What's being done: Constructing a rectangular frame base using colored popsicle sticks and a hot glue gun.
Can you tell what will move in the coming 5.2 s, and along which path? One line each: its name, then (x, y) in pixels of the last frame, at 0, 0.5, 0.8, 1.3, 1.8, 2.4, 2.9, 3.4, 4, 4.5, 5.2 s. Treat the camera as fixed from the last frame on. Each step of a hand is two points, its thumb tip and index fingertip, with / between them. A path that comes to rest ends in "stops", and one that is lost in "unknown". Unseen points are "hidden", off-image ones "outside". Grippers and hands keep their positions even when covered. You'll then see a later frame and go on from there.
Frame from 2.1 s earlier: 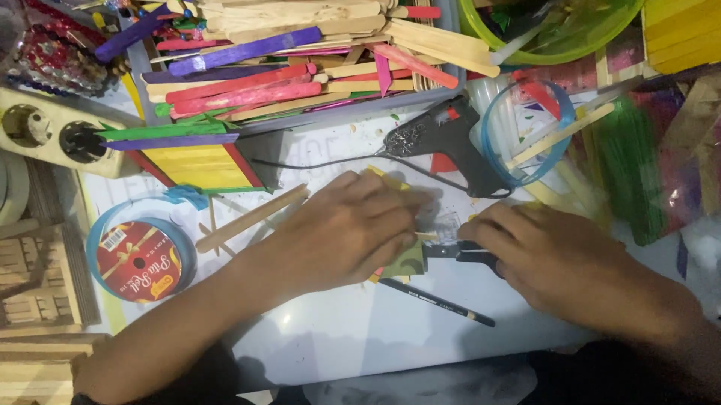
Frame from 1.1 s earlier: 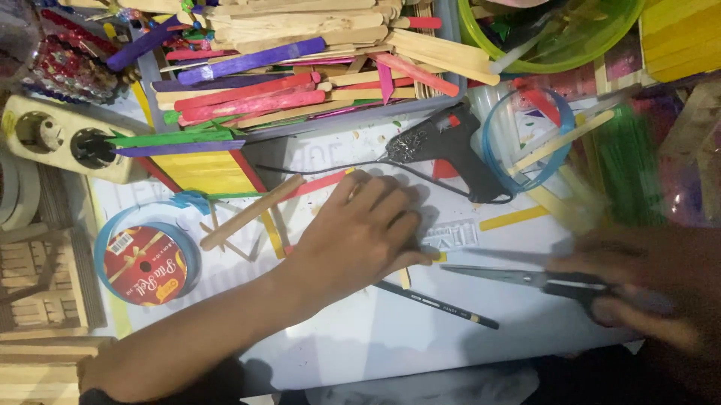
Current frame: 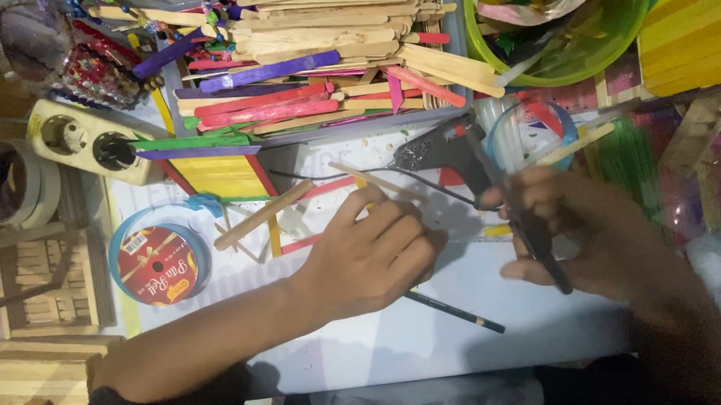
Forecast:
black-handled scissors: (520, 211) (597, 175) (498, 181) (472, 187) (460, 187) (546, 171) (494, 217) (475, 215) (487, 206) (489, 202) (490, 201)
plain wooden popsicle stick: (375, 181) (375, 181) (375, 181) (375, 181) (375, 181) (375, 181) (375, 181) hidden hidden (405, 177) (401, 177)
dark sandpaper piece with green back: hidden hidden hidden hidden hidden (406, 232) (402, 251) (386, 216) (387, 214) (382, 212) (379, 211)
clear plastic ruler: (462, 234) (495, 259) (481, 314) (465, 306) (468, 275) (493, 264) (454, 231) (437, 232) (437, 227) (427, 226) (427, 226)
left hand: (440, 230)/(408, 255) (428, 262)/(421, 256) (432, 298)/(453, 272) (439, 289)/(435, 286) (431, 264)/(429, 256) (425, 281)/(415, 261) (384, 227)/(406, 204) (335, 186)/(354, 178) (332, 193)/(351, 199) (324, 197)/(348, 207) (346, 184)/(353, 202)
right hand: (510, 276)/(501, 220) (543, 265)/(549, 229) (478, 225)/(506, 195) (466, 214)/(490, 182) (450, 213)/(472, 179) (508, 222)/(531, 193) (477, 262)/(476, 213) (476, 257)/(488, 206) (472, 243)/(484, 204) (464, 237)/(498, 244) (478, 242)/(484, 213)

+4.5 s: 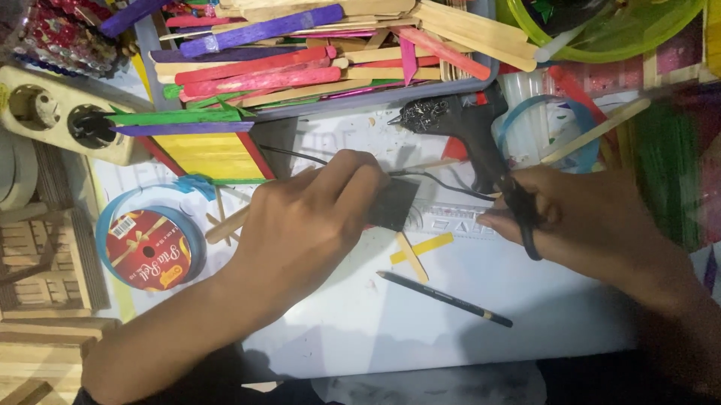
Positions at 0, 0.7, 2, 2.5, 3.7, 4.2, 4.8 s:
black-handled scissors: (509, 189) (509, 188) (523, 193) (486, 202) (485, 194) (504, 197) (576, 155)
plain wooden popsicle stick: (426, 168) (425, 171) (425, 182) hidden (408, 200) (414, 204) (481, 208)
dark sandpaper piece with green back: (393, 204) (393, 206) (396, 210) (397, 203) (387, 193) (386, 201) (393, 182)
left hand: (327, 183)/(354, 195) (351, 170)/(359, 192) (386, 190)/(376, 188) (344, 213)/(393, 196) (334, 172)/(344, 183) (324, 182)/(341, 192) (418, 190)/(414, 209)
right hand: (479, 227)/(516, 235) (493, 232)/(501, 200) (500, 241)/(503, 205) (468, 244)/(466, 210) (466, 231)/(480, 191) (476, 231)/(482, 184) (515, 221)/(531, 202)

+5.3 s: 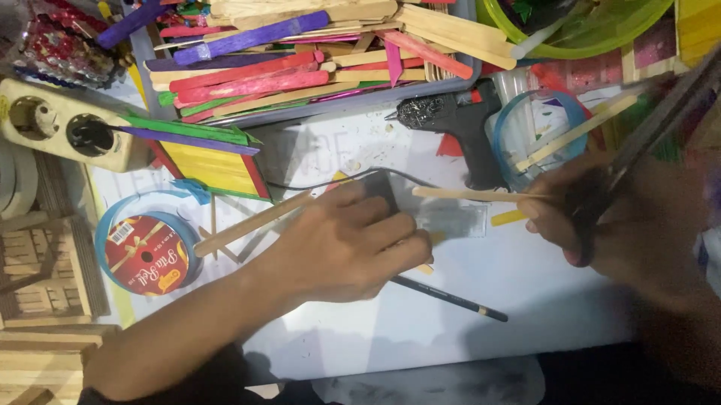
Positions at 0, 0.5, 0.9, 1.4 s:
black-handled scissors: (620, 169) (607, 165) (648, 158) (589, 180)
plain wooden popsicle stick: (473, 196) (474, 205) (499, 174) (462, 218)
dark sandpaper piece with green back: (377, 191) (382, 215) (377, 191) hidden
left hand: (432, 233)/(402, 245) (431, 246)/(426, 190) (398, 208)/(368, 226) (414, 246)/(429, 191)
right hand: (540, 225)/(574, 249) (588, 172)/(545, 188) (548, 185)/(569, 173) (546, 199)/(527, 217)

